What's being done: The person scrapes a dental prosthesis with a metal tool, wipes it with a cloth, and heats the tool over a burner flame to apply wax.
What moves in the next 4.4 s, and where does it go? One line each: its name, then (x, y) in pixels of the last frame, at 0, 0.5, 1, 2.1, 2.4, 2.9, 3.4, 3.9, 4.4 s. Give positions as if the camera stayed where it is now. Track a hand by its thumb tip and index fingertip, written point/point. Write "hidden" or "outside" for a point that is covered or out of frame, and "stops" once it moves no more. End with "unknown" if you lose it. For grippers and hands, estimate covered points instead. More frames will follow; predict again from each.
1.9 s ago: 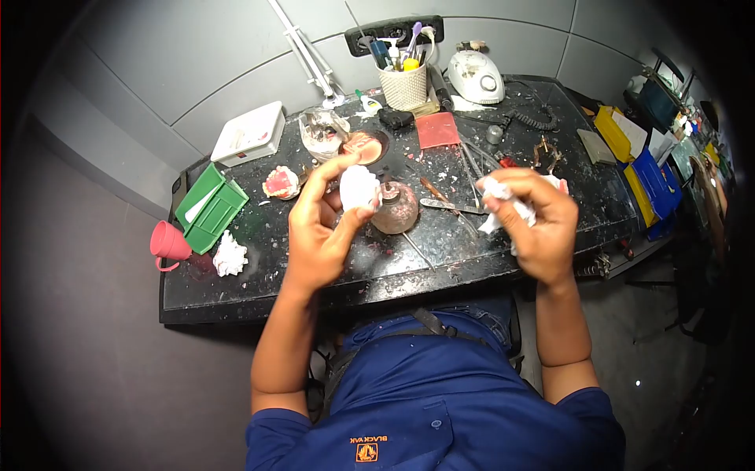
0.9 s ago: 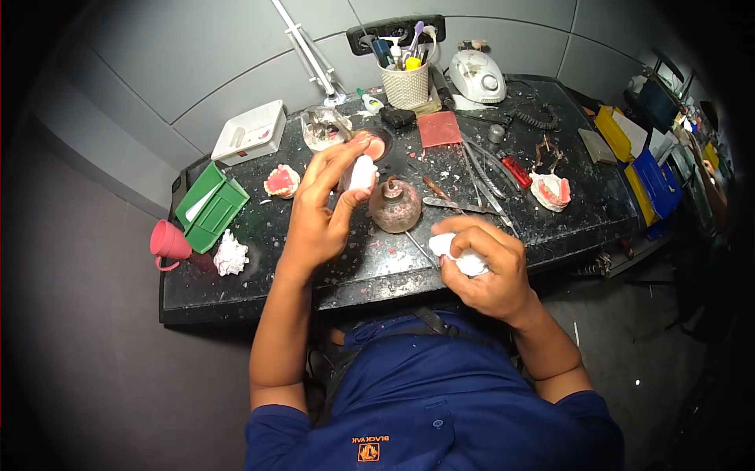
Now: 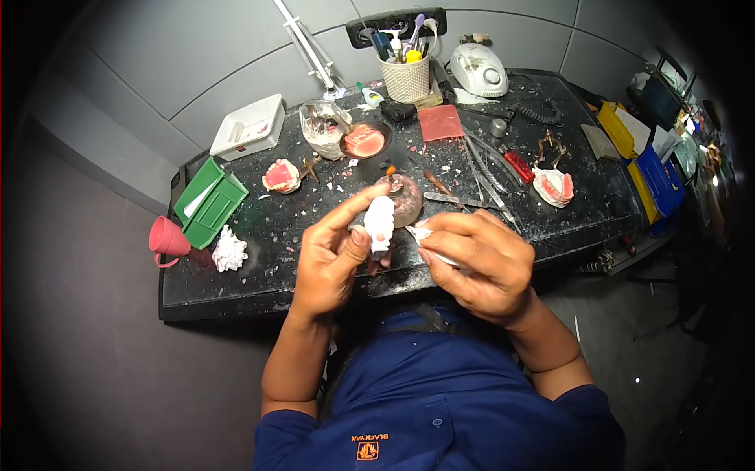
white dental cast with pink wax: (379, 225) (383, 240) (387, 248) (375, 284) (352, 281) (363, 233) (370, 230) (368, 228) (371, 222)
white wiping cloth: (432, 245) (423, 245) (429, 246) (524, 188) stops
slim double-ended metal wax spatula: (420, 245) (420, 245) (420, 245) (420, 245) (420, 245) (424, 237) (433, 250) (465, 245) (464, 81)
left hand: (370, 230)/(382, 188) (374, 241)/(387, 204) (368, 245)/(394, 211) (351, 290)/(390, 242) (340, 295)/(352, 240) (368, 242)/(355, 209) (376, 240)/(362, 208) (373, 236)/(358, 206) (382, 230)/(359, 201)
right hand: (430, 254)/(429, 236) (408, 266)/(400, 240) (417, 270)/(410, 245) (461, 201)/(464, 171) (452, 204)/(456, 184) (432, 240)/(431, 231) (436, 266)/(444, 253) (512, 256)/(504, 252) (442, 101)/(444, 85)

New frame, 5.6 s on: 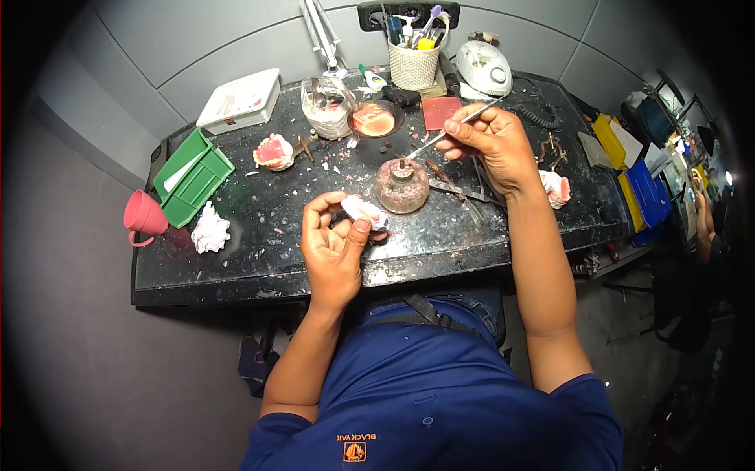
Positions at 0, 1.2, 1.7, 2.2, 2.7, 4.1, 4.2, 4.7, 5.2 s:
white dental cast with pink wax: (363, 212) (365, 215) (365, 215) (367, 217) (377, 230) (379, 233) stops
slim double-ended metal wax spatula: (453, 128) (444, 100) (436, 104) (472, 121) (464, 154) (446, 224) (447, 224) (475, 152) (445, 120)
left hand: (366, 218)/(344, 194) (360, 221)/(348, 190) (359, 220)/(348, 190) (369, 227)/(353, 187) (379, 246)/(370, 197) (383, 255)/(373, 202) (383, 255)/(373, 201) (380, 264)/(375, 205) (380, 263)/(374, 205)
right hand: (450, 122)/(449, 122) (441, 97)/(435, 95) (436, 99)/(429, 99) (473, 112)/(462, 117) (479, 145)/(467, 149) (438, 237)/(447, 221) (440, 235)/(448, 221) (462, 150)/(463, 145) (427, 123)/(425, 115)

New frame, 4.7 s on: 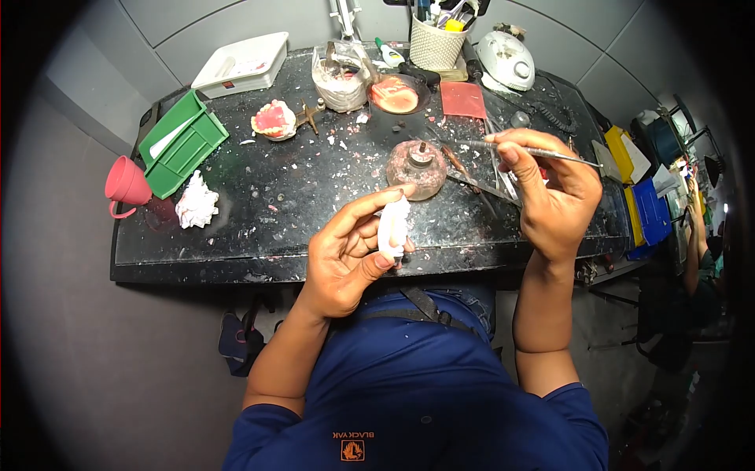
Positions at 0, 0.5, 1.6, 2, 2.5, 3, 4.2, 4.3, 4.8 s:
white dental cast with pink wax: (394, 230) (393, 229) (395, 230) (376, 221) (349, 220) (330, 220) (332, 216) (330, 216) (307, 231)
slim double-ended metal wax spatula: (525, 151) (490, 108) (491, 154) (496, 159) hidden hidden (492, 151) stops
round glass spirit burner: (416, 171) (416, 171) (416, 171) (416, 171) (418, 170) (449, 181) (413, 241) (414, 245) (425, 207)
left hand: (395, 259)/(392, 190) (395, 258)/(391, 190) (396, 256)/(393, 190) (373, 237)/(374, 178) (334, 233)/(355, 174) (308, 240)/(339, 173) (322, 238)/(329, 176) (319, 239)/(328, 175) (286, 272)/(309, 182)
right hand: (500, 144)/(501, 138) (462, 108)/(460, 98) (478, 140)/(498, 164) (455, 175)/(477, 163) (418, 207)/(434, 144) (435, 219)/(459, 153) (407, 287)/(414, 197) (411, 288)/(415, 202) (414, 241)/(438, 177)

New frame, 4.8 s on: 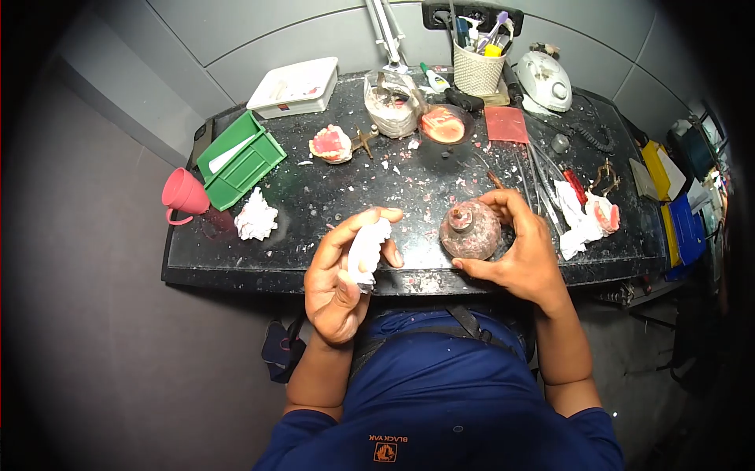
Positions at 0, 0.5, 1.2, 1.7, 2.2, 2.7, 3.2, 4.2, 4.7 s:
white dental cast with pink wax: (367, 251) (372, 282) (381, 282) (425, 291) (427, 298) (420, 262) (423, 251) (424, 254) (433, 281)
flat-handled metal carving knife: (509, 213) (509, 213) (509, 213) (509, 213) (519, 226) (531, 232) (542, 236) (565, 218) (611, 270)
left hand: (348, 284)/(369, 207) (350, 329)/(375, 233) (374, 321)/(379, 234) (428, 333)/(420, 248) (430, 352)/(420, 255) (424, 285)/(415, 226) (425, 264)/(416, 220) (426, 267)/(420, 218) (432, 294)/(437, 241)
right hand: (460, 262)/(483, 203) (456, 257)/(483, 200) (501, 244)/(523, 194) (542, 253)/(551, 242) (545, 256)/(547, 248) (556, 263)/(556, 254) (558, 264)/(560, 256) (569, 258)/(569, 253) (559, 275)/(571, 269)

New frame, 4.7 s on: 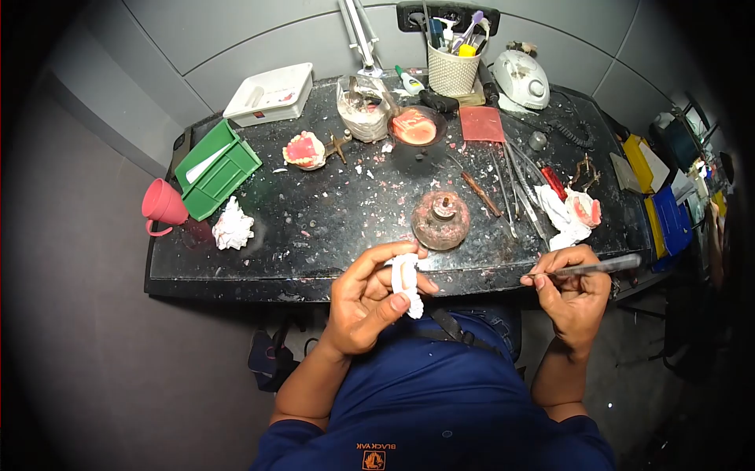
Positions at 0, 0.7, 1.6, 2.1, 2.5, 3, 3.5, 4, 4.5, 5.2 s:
white dental cast with pink wax: (406, 285) (419, 341) (423, 328) (423, 329) (420, 336) (422, 313) (421, 323) (414, 310) stops
flat-handled metal carving knife: (584, 268) (558, 315) (503, 362) (504, 362) (502, 361) (545, 305) (552, 308) (467, 342) (471, 379) (469, 381)
left hand: (405, 298)/(410, 245) (417, 381)/(432, 297) (431, 371)/(428, 288) (430, 365)/(430, 289) (413, 354)/(437, 298) (435, 347)/(419, 276) (444, 347)/(414, 291) (437, 321)/(405, 294) (426, 322)/(396, 300) (427, 325)/(395, 302)
right hand: (538, 273)/(550, 266) (525, 312)/(523, 299) (456, 364)/(460, 352) (458, 359)/(459, 347) (454, 357)/(458, 345) (521, 288)/(518, 276) (537, 308)/(534, 283) (440, 342)/(441, 320) (431, 347)/(434, 325) (430, 344)/(434, 327)

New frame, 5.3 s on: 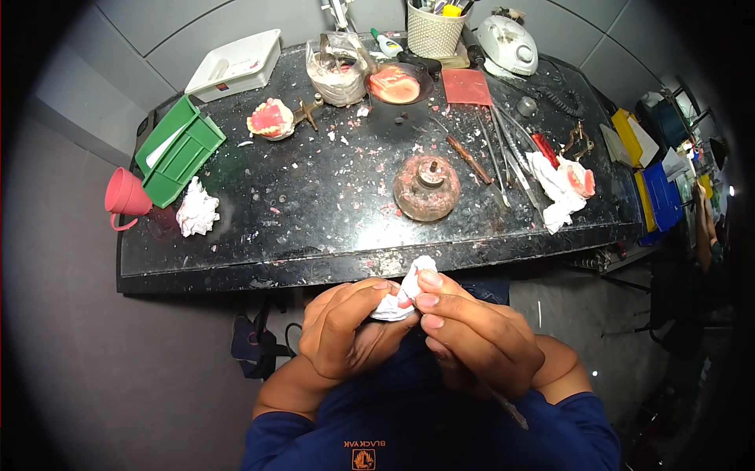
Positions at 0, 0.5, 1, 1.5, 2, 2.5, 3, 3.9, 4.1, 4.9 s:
white dental cast with pink wax: (403, 293) (403, 294) (408, 292) (405, 290) (404, 290) (405, 292) (401, 303) (399, 304) (400, 305) (401, 311)
flat-handled metal carving knife: (479, 379) (482, 373) (537, 324) (487, 365) (488, 366) (491, 360) (517, 304) (513, 303) (512, 296) (506, 296)
left hand: (420, 308)/(383, 287) (425, 307)/(384, 287) (437, 314)/(382, 281) (423, 301)/(384, 280) (421, 299)/(385, 281) (425, 304)/(385, 278) (426, 346)/(393, 271) (426, 341)/(392, 275) (427, 341)/(393, 276) (415, 348)/(399, 279)
right hand: (427, 333)/(433, 314) (433, 331)/(438, 309) (492, 317)/(504, 281) (431, 335)/(436, 311) (439, 341)/(438, 318) (442, 331)/(442, 313) (460, 309)/(455, 291) (453, 310)/(448, 296) stops

